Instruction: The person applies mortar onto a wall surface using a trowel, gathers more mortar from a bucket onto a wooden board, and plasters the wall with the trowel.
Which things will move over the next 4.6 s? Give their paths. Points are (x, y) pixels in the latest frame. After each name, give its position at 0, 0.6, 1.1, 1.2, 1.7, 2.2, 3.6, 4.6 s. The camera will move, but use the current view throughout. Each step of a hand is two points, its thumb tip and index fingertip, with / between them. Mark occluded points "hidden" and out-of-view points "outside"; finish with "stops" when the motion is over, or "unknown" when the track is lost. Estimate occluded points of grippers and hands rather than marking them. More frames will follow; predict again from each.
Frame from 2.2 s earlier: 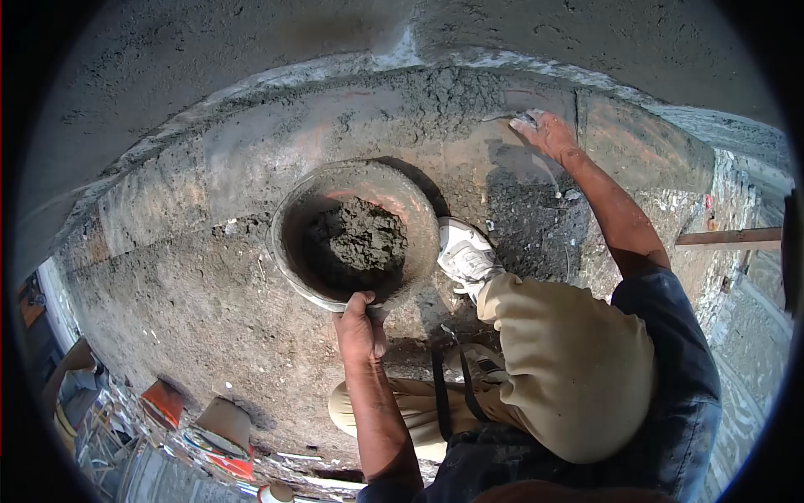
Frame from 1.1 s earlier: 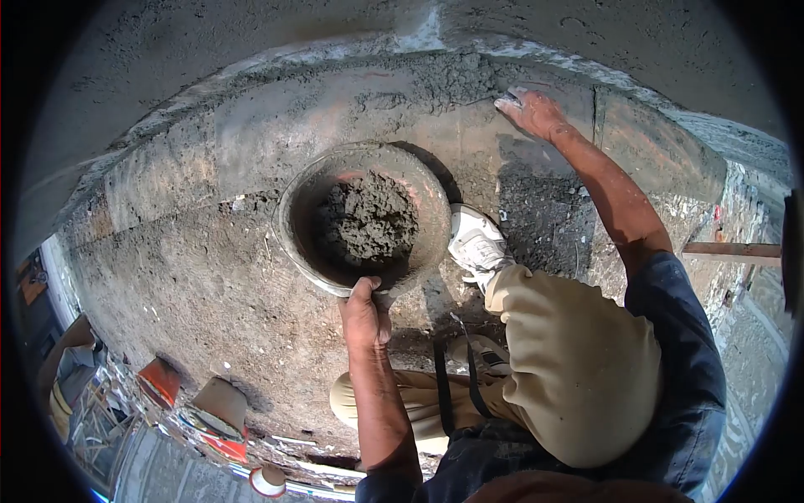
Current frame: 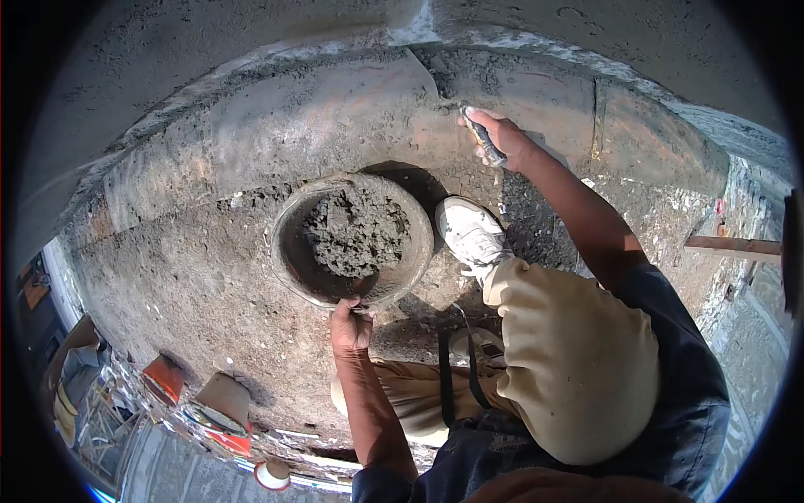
steel trowel with dark handle: (440, 96) (454, 112) (495, 113) (485, 135) (495, 143) (512, 139) (562, 124) (436, 163)
gray mortar-crusted bucket: (353, 243) (356, 237) (357, 229) (357, 227) (357, 225) (357, 225) (359, 223) (362, 212)
left hand: (355, 298)/(355, 284) (362, 296)/(361, 286) (363, 291)/(361, 282) (362, 289)/(361, 281) (363, 286)/(358, 276) (364, 288)/(358, 279) (367, 282)/(363, 273) (372, 273)/(370, 266)
right hand: (465, 115)/(456, 129) (475, 135)/(464, 150) (525, 138)/(516, 136) (526, 163)/(524, 138) (540, 159)/(543, 137) (545, 160)/(551, 143) (587, 152)/(598, 137) (507, 177)/(509, 149)

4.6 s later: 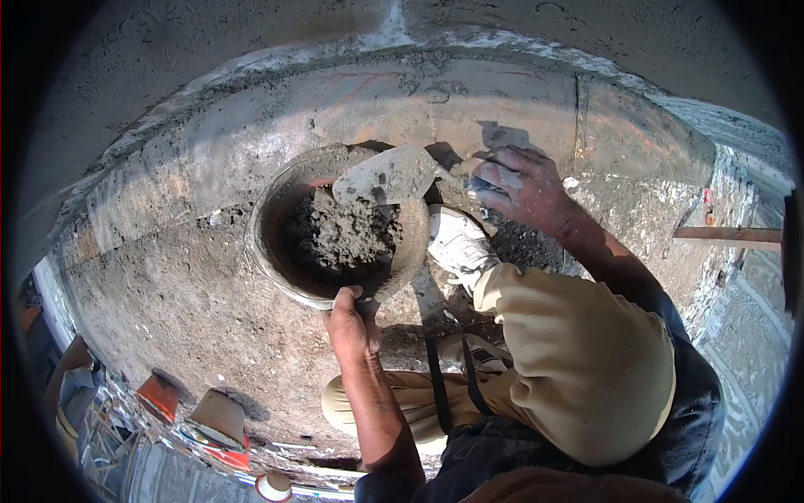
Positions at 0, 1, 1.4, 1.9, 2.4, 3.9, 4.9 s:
steel trowel with dark handle: (412, 174) (483, 114) (462, 89) (467, 77) (450, 113) (517, 115) (460, 76)
right hand: (487, 184)/(488, 154) (522, 135)/(528, 113) (500, 111)/(511, 91) (504, 102)/(516, 82) (503, 146)/(509, 118) (546, 146)/(553, 131) (500, 97)/(509, 72)

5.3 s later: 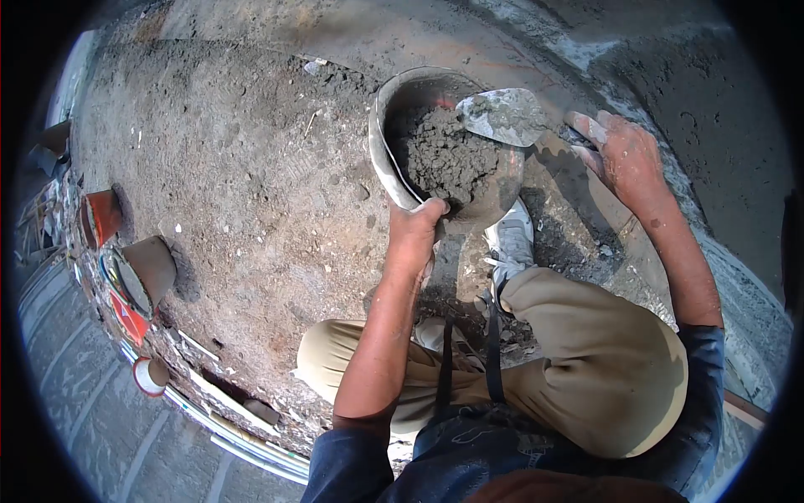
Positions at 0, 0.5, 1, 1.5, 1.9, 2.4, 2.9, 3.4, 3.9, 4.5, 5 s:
steel trowel with dark handle: (523, 121) (410, 177) (376, 148) (465, 178) hidden hidden hidden hidden (683, 480) (611, 502) (653, 483)
gray mortar-crusted bucket: (446, 151) (415, 173) stops
left hand: (438, 200)/(434, 186) (339, 298)/(282, 283) (416, 466)/(390, 439) (445, 500)/(415, 478) outside unknown
right hand: (596, 150)/(591, 124) (480, 177)/(463, 167) (536, 186)/(479, 134) (535, 242)/(536, 209) unknown

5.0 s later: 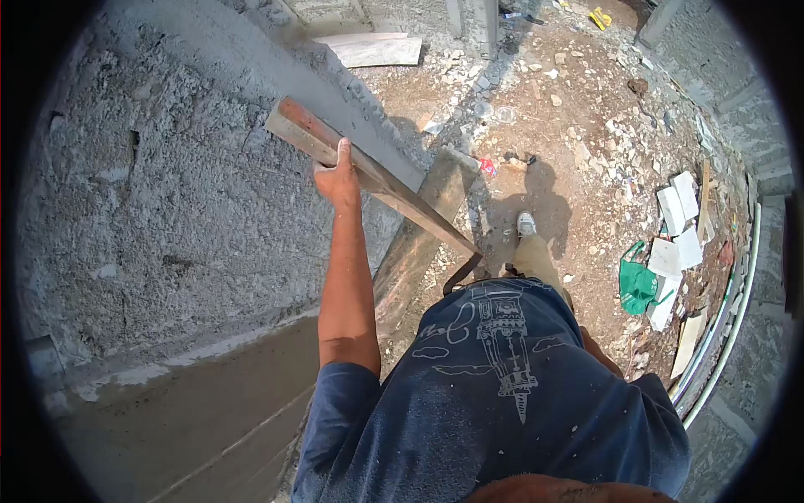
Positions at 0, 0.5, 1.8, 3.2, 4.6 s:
steel trowel with dark handle: (609, 225) (594, 138) (578, 133) hidden (327, 462)
long wooden beam: (377, 181) (392, 130) (392, 112) hidden outside
left hand: (343, 141)/(329, 145) (383, 83)/(374, 94) (353, 70)/(357, 88) (504, 401)/(510, 396) outside
right hand: (569, 324)/(569, 332) (601, 164)/(608, 169) (589, 153)/(595, 157) (419, 312)/(428, 307) (339, 468)/(341, 462)

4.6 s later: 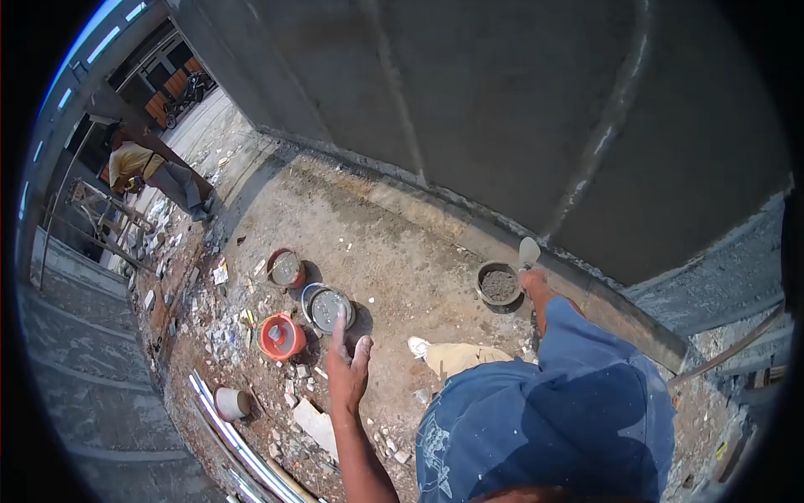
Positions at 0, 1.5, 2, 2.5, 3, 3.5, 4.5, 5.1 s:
steel trowel with dark handle: (529, 257) (352, 314) (345, 304) (330, 325) (330, 303) (326, 304) (338, 300) (406, 339)
left hand: (365, 346)/(341, 320) (352, 335)/(347, 338) (349, 326)/(346, 331) (348, 323)/(346, 328) (351, 322)/(348, 327) (349, 319)/(346, 324) (317, 315)/(307, 319) (322, 324)/(315, 327)
right hand: (521, 274)/(526, 276) (356, 325)/(366, 323) (350, 296)/(354, 292) (339, 321)/(343, 315) (340, 304)/(341, 301) (335, 306)/(335, 301) (344, 299)/(346, 304) (401, 350)/(408, 354)

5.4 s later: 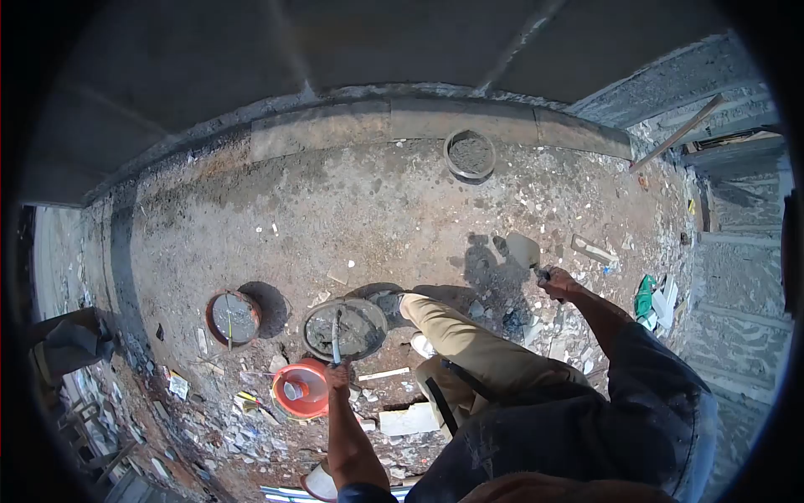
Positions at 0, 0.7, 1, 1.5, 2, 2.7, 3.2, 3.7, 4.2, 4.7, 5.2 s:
steel trowel with dark handle: (528, 255) (629, 344) (666, 288) (677, 257) (651, 290) (620, 253) (617, 250) (665, 223) (652, 208) (641, 197) (671, 192)
wooden plastering float: (592, 249) (592, 249) (592, 249) (592, 249) (592, 249) (592, 249) (608, 251) (648, 207) (618, 156) (622, 181) (655, 167)
mortar bucket with blue handle: (344, 329) (455, 278) (505, 252) (576, 212) (625, 165) (643, 203) (632, 201) stops
left hand: (348, 361)/(349, 370) (530, 260)/(523, 272) (544, 248)/(543, 262) (590, 192)/(596, 201) (636, 159)/(639, 163) (658, 197)/(655, 195) (629, 199)/(624, 200) (655, 209)/(655, 215) (632, 160)/(628, 159) (636, 174)/(631, 176) (660, 163)/(662, 172)
right hand: (537, 286)/(545, 288) (628, 346)/(626, 351) (661, 299)/(659, 304) (676, 271)/(673, 273) (650, 290)/(648, 298) (620, 250)/(616, 253) (616, 246)/(616, 252) (661, 211)/(659, 213) (653, 214)/(653, 216) (643, 198)/(639, 200) (674, 202)/(672, 203)

